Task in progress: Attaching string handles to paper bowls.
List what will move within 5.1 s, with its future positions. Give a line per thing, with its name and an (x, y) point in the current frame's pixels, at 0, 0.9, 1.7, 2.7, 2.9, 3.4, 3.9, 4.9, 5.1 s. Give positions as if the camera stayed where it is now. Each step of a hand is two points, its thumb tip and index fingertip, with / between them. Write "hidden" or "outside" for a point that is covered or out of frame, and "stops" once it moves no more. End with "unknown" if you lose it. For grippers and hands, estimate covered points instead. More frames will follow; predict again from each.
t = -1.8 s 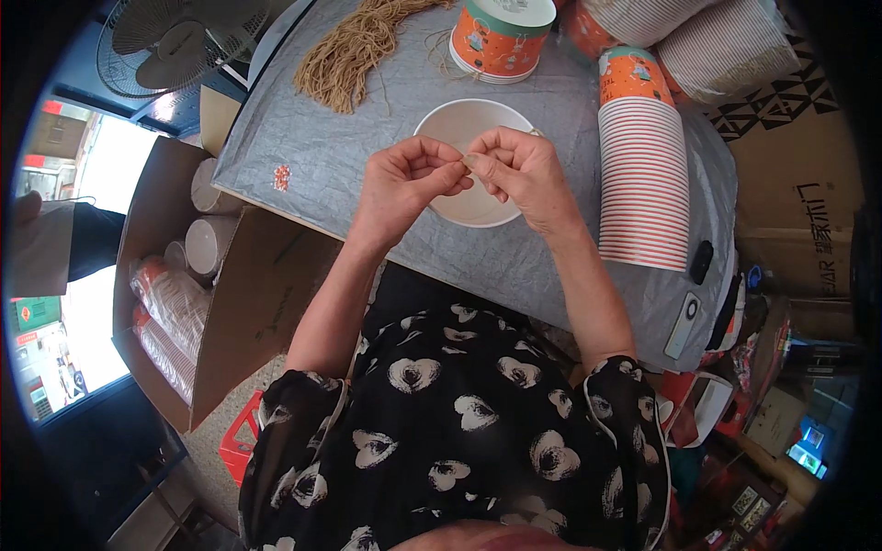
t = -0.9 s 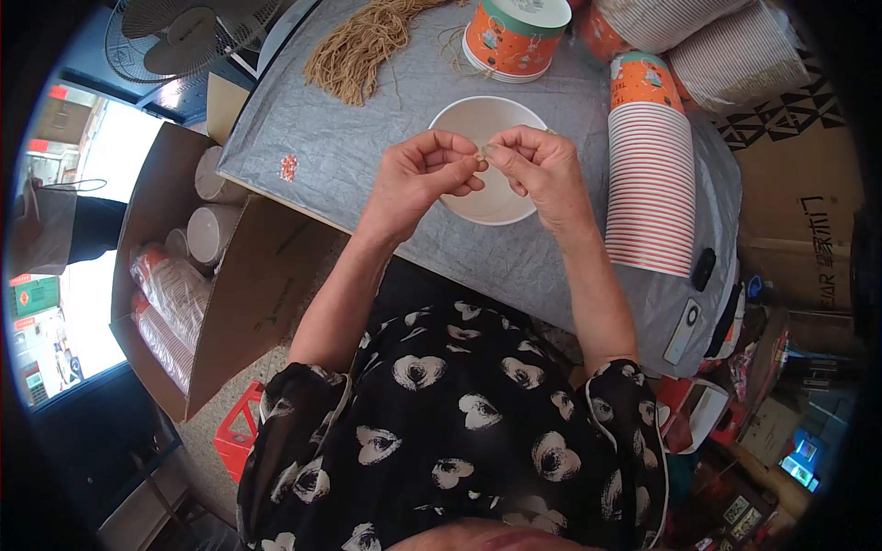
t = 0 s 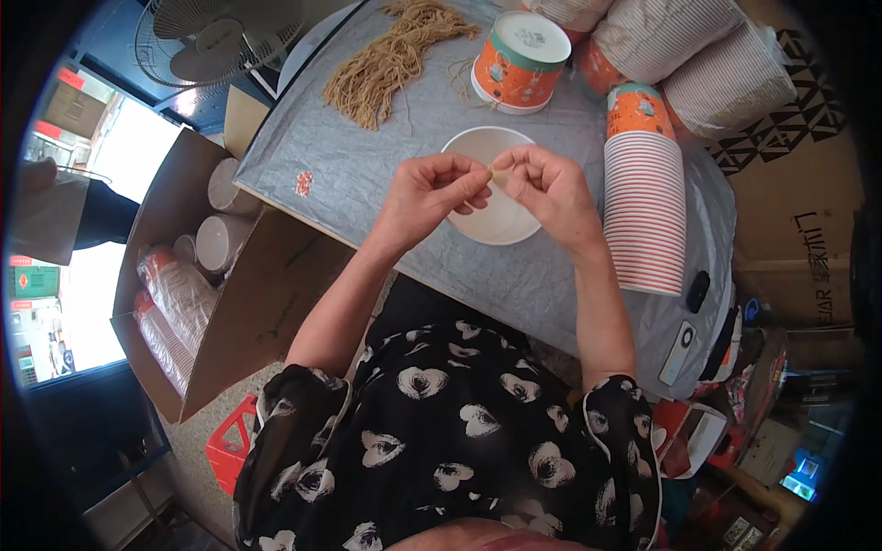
orange Halloween paper bowl: (496, 186) (533, 222) (562, 182) (539, 37) (536, 55) (526, 77) (522, 77) stops
tan twine string: (495, 171) (530, 183) (496, 158) (469, 68) (467, 87) (476, 99) (478, 102) (495, 102) (498, 104)
left hand: (485, 177)/(487, 180) (497, 251)/(500, 243) (471, 174)/(481, 166) (461, 10)/(461, 23) (460, 23)/(465, 30) (466, 49)/(470, 50) (465, 58)/(470, 61) (500, 108)/(499, 99) (499, 113)/(494, 109)
right hand: (502, 175)/(500, 172) (568, 102)/(556, 98) (612, 227)/(623, 173) outside (526, 13)/outside (512, 34)/outside (506, 38)/(528, 1) stops

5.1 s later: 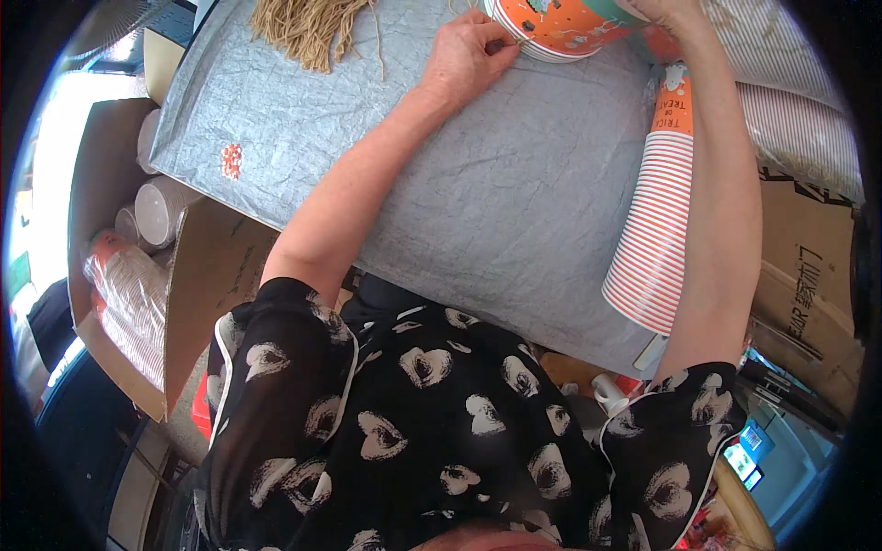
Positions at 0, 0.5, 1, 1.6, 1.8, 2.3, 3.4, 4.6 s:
orange Halloween paper bowl: (565, 22) (557, 15) (566, 10) outside outside outside stops
orange Halloween paper bowl: hidden hidden hidden hidden hidden hidden (645, 281) (495, 178)
tan twine string: (521, 43) (523, 46) (535, 46) (480, 13) outside (473, 10) hidden hidden
left hand: (516, 51)/(509, 43) (515, 49)/(510, 39) (519, 48)/(512, 42) (479, 1)/outside outside (489, 84)/(482, 57) (610, 294)/(616, 287) (399, 79)/(385, 73)
right hand: outside outside outside outside outside (763, 165)/(770, 140) (667, 291)/(669, 291) (476, 262)/(487, 251)

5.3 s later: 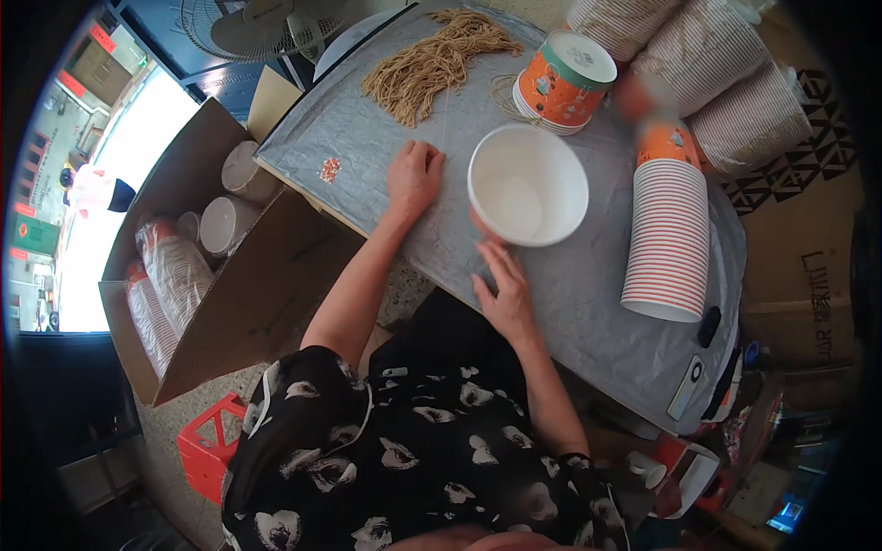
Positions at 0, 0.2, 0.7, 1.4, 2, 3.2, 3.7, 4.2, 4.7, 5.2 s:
orange Halloween paper bowl: (526, 187) (540, 169) (540, 169) (540, 169) (540, 169) (536, 254) (516, 245) stops
tan twine string: (444, 124) (433, 168) (476, 226) (496, 245) (502, 240) (573, 274) (537, 265) (529, 261) stops
left hand: (440, 157)/(432, 158) (432, 215)/(424, 215) (472, 312)/(471, 300) (521, 297)/(511, 311) (520, 296)/(515, 304) (494, 228)/(501, 233) (485, 224)/(494, 214) (476, 218)/(484, 215) (485, 208)/(483, 220) (485, 206)/(487, 212)
right hand: (479, 276)/(482, 246) (488, 269)/(482, 241) (489, 310)/(487, 301) (528, 306)/(531, 304) (530, 306)/(529, 304) (572, 272)/(579, 269) (532, 264)/(540, 259) (524, 264)/(531, 259) (519, 264)/(527, 260) (526, 260)/(533, 256)

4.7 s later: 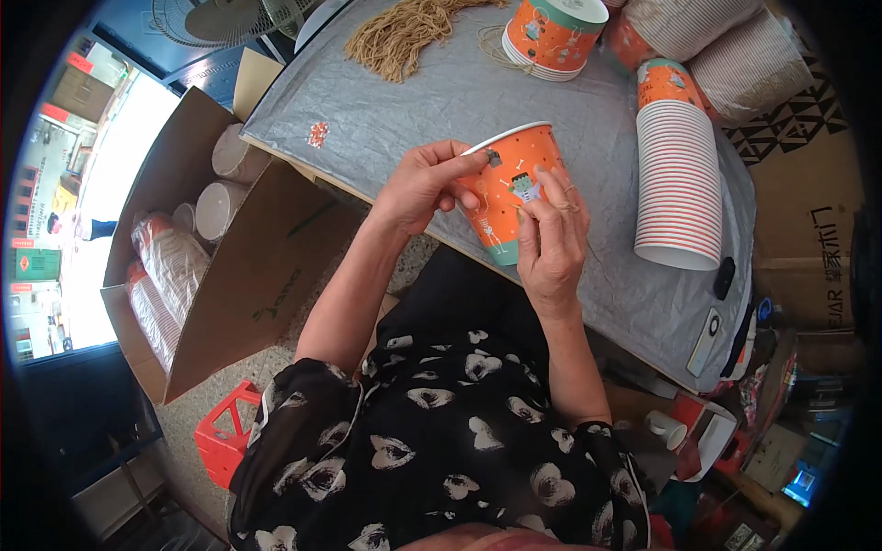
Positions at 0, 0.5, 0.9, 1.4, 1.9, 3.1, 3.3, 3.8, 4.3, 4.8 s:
orange Halloween paper bowl: (515, 190) (516, 189) (520, 187) (515, 187) (523, 191) (524, 131) (520, 135) (509, 167) stops
tan twine string: (526, 207) (531, 202) (550, 195) (544, 195) (555, 201) (556, 238) (568, 210) (520, 225) (520, 230) (520, 233)
left hand: (480, 153)/(480, 167) (480, 152)/(483, 159) (400, 133)/(409, 136) (312, 122)/(310, 115) (487, 166)/(491, 163) (516, 226)/(521, 206) (481, 187)/(488, 169) (480, 244)/(495, 233) stops
right hand: (522, 210)/(530, 205) (529, 205)/(536, 200) (548, 198)/(554, 195) (543, 197)/(549, 196) (558, 205)/(562, 201) (570, 237)/(566, 236) (581, 202)/(576, 205) (531, 219)/(536, 221) (530, 225)/(535, 228) (529, 226)/(534, 228)

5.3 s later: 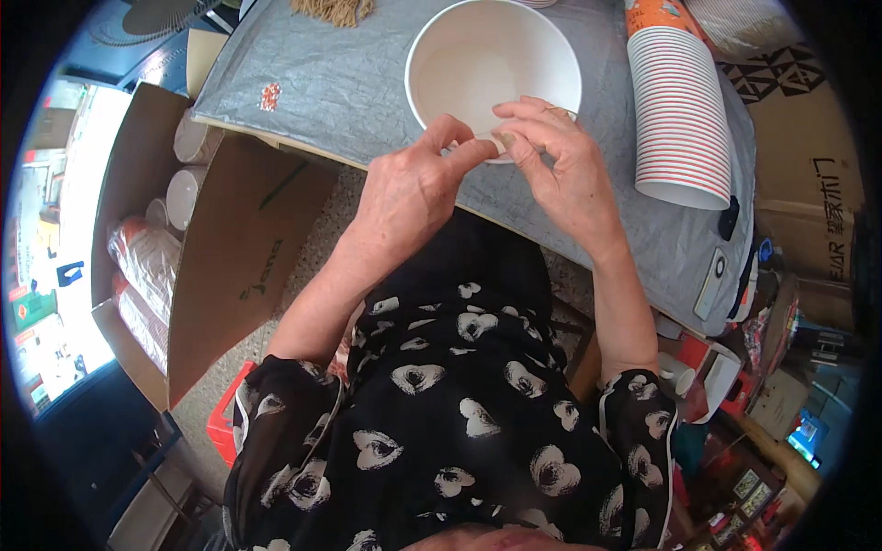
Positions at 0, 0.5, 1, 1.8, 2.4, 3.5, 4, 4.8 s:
orange Halloween paper bowl: (492, 77) (488, 67) (490, 63) (507, 64) (476, 44) (489, 76) stops
tan twine string: (551, 113) (570, 183) (516, 130) (520, 145) (506, 139) (529, 145) (570, 145) (576, 158)
left hand: (458, 163)/(482, 152) (471, 144)/(489, 135) (461, 136)/(482, 126) (504, 138)/(513, 116) (487, 121)/(511, 98) (519, 112)/(513, 104) (572, 131)/(560, 137) (554, 155)/(556, 157)
right hand: (511, 143)/(507, 132) (501, 151)/(489, 147) (477, 148)/(467, 143) (526, 167)/(526, 157) (509, 171)/(508, 163) (539, 174)/(549, 165) (572, 157)/(587, 151) (605, 145)/(594, 156)

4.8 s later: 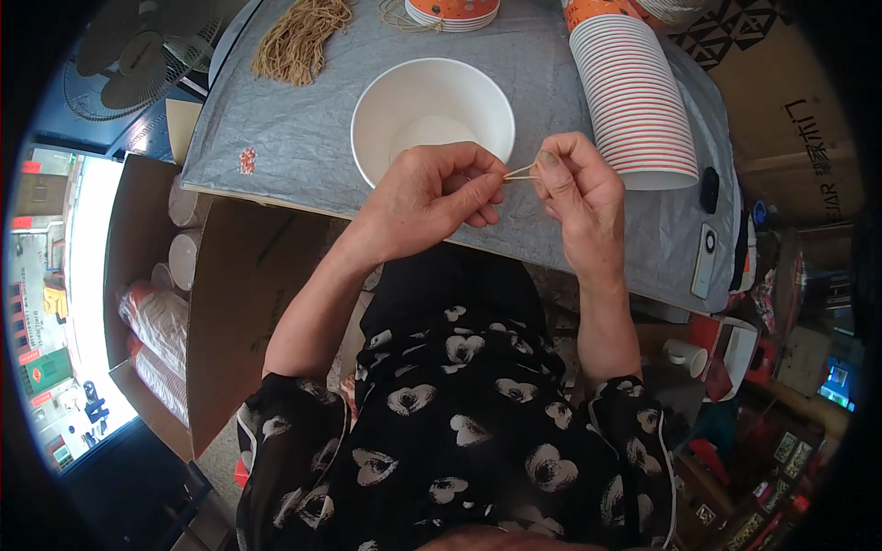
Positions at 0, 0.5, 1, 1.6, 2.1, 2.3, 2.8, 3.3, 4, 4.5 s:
tan twine string: (521, 174) (506, 177) (495, 170) (493, 167) (481, 170) (481, 172) (487, 174) (492, 180) (479, 190) (483, 184)
left hand: (498, 176)/(504, 177) (483, 177)/(482, 177) (479, 184)/(478, 171) (471, 170)/(469, 161) (472, 173)/(473, 167) (474, 177)/(474, 170) (479, 181)/(480, 175) (477, 186)/(479, 179) (473, 191)/(474, 182) (474, 187)/(473, 183)
right hand: (544, 155)/(538, 168) (523, 162)/(522, 168) (504, 156)/(496, 162) (521, 161)/(511, 157) (487, 189)/(491, 173) (490, 186)/(493, 178) (499, 178)/(492, 178) (509, 170)/(496, 174) (486, 190)/(481, 186) (500, 182)/(488, 183)

